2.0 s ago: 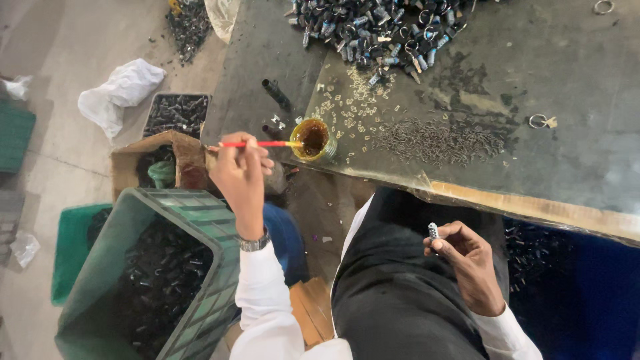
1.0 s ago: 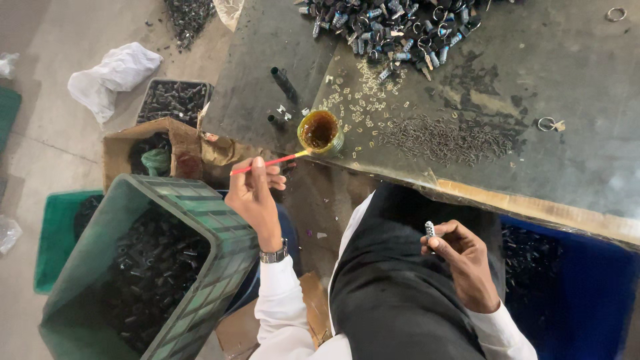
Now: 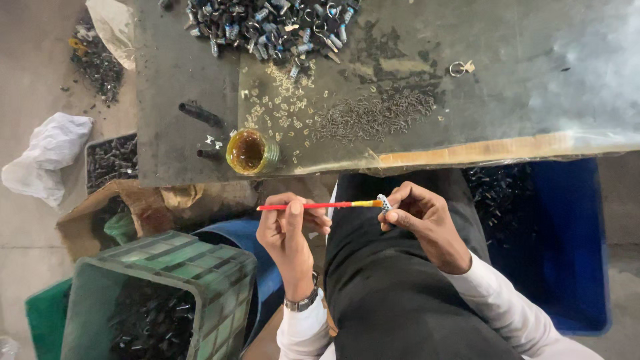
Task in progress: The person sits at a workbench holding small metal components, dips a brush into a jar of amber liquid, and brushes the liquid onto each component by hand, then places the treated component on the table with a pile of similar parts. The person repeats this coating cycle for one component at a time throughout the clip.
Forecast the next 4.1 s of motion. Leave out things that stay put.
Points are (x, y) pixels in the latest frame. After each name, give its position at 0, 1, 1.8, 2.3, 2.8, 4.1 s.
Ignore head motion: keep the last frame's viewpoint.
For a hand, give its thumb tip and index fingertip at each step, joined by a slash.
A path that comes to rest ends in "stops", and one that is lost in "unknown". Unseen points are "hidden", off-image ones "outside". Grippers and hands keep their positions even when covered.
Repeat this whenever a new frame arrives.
red-handled paintbrush: (320, 206) (319, 204) (213, 176) stops
bunch of lock cylinders with keys: hidden hidden hidden (315, 16) (355, 34) (354, 55)
left hand: (292, 202)/(299, 202) (300, 202)/(304, 202) (196, 217)/(174, 221) outside (391, 31)/outside (388, 179)/(381, 164)
right hand: (387, 214)/(391, 209) (389, 213)/(390, 209) (499, 200)/(516, 187) (460, 180)/(465, 168) (446, 181)/(447, 167) (457, 204)/(436, 201)

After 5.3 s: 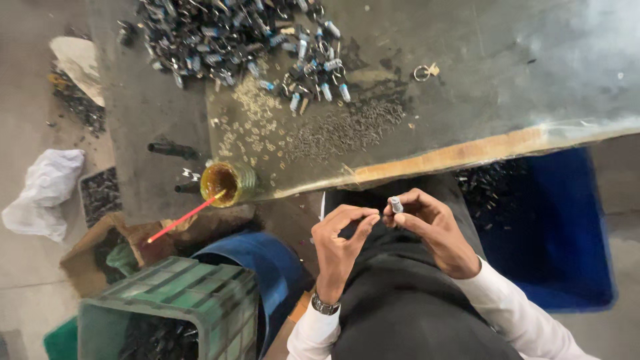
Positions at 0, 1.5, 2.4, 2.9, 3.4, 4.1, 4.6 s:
red-handled paintbrush: (186, 217) (186, 217) (191, 215) (226, 230) (297, 223) (298, 221) (300, 216)
small metal lock cylinder with key: (396, 205) (391, 212) (391, 219) (363, 213) (367, 210) stops
left hand: (374, 215)/(370, 210) (381, 218)/(376, 211) (195, 221)/(181, 218) (201, 241)/(209, 236) (267, 226)/(275, 221) (273, 223)/(280, 219) (275, 219)/(280, 217)
right hand: (398, 219)/(395, 207) (402, 217)/(388, 208) (396, 225)/(388, 219) (373, 221)/(368, 215) (378, 216)/(373, 214) stops

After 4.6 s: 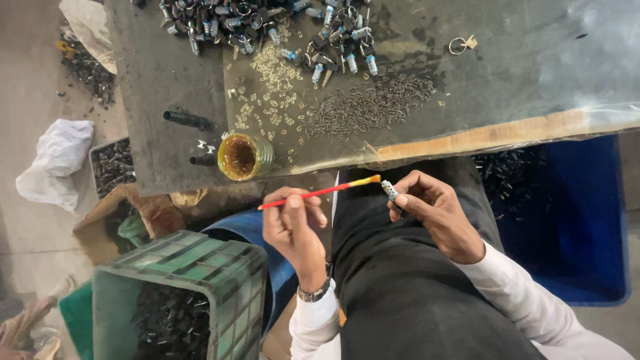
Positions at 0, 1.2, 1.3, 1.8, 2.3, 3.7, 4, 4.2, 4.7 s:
red-handled paintbrush: (320, 193) (210, 186) stops
small metal lock cylinder with key: (318, 73) (311, 62) (306, 60) (431, 183) (442, 185) (437, 160) (434, 160) (433, 168) (422, 162)
left hand: (293, 195)/(298, 193) (313, 60)/(303, 54) (308, 61)/(298, 56) (403, 167)/(396, 158) (405, 164)/(395, 138) (397, 162)/(396, 158) (405, 169)/(404, 166) (402, 169)/(400, 165) (390, 171)/(390, 168)
right hand: (400, 197)/(397, 196) (461, 189)/(465, 181) (448, 199)/(452, 187) (419, 180)/(409, 177) (438, 193)/(426, 183) (446, 159)/(429, 169) (443, 160)/(429, 170) (443, 160)/(426, 169) (426, 170)/(419, 166)

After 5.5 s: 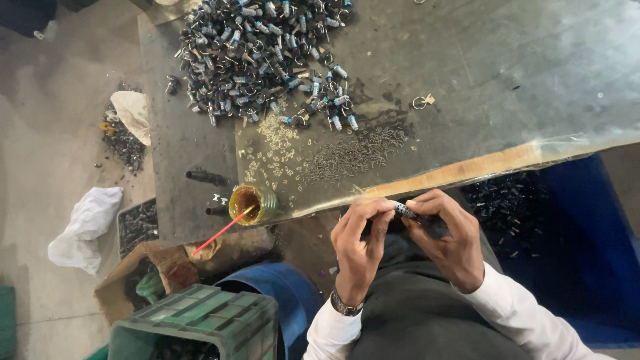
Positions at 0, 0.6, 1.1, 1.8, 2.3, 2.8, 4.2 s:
red-handled paintbrush: (222, 232) (222, 232) (222, 232) (224, 228) (216, 238) (285, 226) (220, 233)
small metal lock cylinder with key: (402, 209) (401, 207) (394, 229) (388, 215) (380, 215) (380, 213) (487, 194)
left hand: (389, 211)/(387, 205) (393, 212)/(390, 208) (373, 221)/(375, 218) (214, 230)/(215, 229) (206, 248)/(210, 246) (248, 240)/(260, 235) (206, 249)/(191, 254)
right hand: (410, 221)/(417, 208) (409, 228)/(412, 212) (411, 239)/(406, 229) (396, 222)/(390, 206) (387, 223)/(383, 205) (385, 223)/(392, 207) (485, 197)/(494, 195)

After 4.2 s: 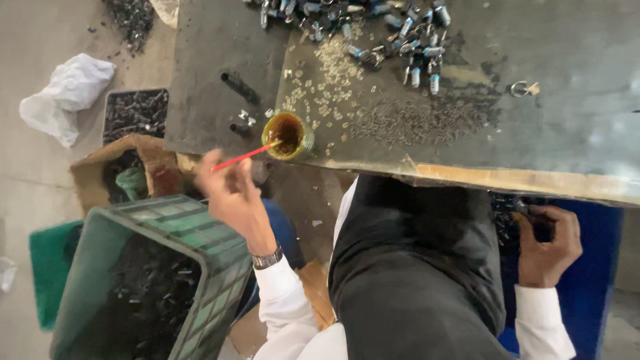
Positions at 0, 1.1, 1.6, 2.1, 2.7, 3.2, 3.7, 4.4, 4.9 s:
small metal lock cylinder with key: (434, 84) (425, 106) (444, 209) (472, 210) (492, 207) (481, 205) (445, 211) (439, 215) (445, 224)
left hand: (225, 169)/(206, 167) (443, 122)/(432, 115) (459, 220)/(462, 211) (484, 219)/(497, 208) (516, 225)/(518, 209) (477, 209)/(476, 201) (438, 200)/(438, 192) (421, 194)/(422, 188) (401, 185)/(403, 178)
right hand: (520, 211)/(532, 213) (474, 217)/(486, 201) (468, 209)/(433, 204) (473, 210)/(460, 206) (497, 202)/(477, 200) (495, 208)/(477, 208) (461, 209)/(436, 216) (452, 221)/(430, 222) (453, 226)/(444, 224)

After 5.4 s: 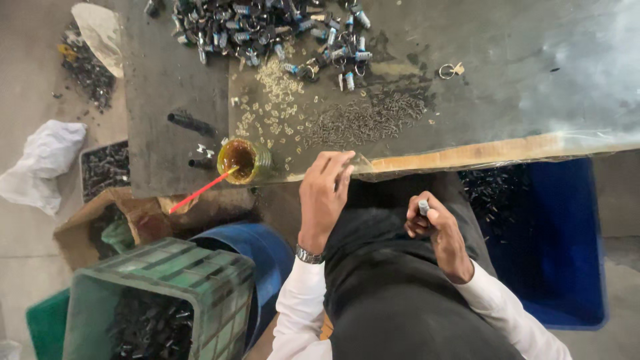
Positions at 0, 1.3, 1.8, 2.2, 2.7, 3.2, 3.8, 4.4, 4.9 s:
small metal lock cylinder with key: (423, 207) (408, 196) (399, 200) (402, 201) (395, 196) (392, 198) stops
left hand: (350, 168)/(352, 154) (381, 191)/(381, 187) (374, 190)/(373, 187) (369, 192)/(369, 189) (371, 196)/(370, 192) (379, 200)/(378, 193) (382, 202)/(381, 194) (385, 199)/(382, 192) (387, 205)/(382, 193)
right hand: (429, 211)/(416, 216) (409, 203)/(404, 204) (412, 203)/(397, 210) (414, 194)/(397, 208) (398, 204)/(391, 199) (399, 208)/(395, 205) (414, 189)/(391, 205) (406, 194)/(389, 208) (402, 200)/(395, 208)

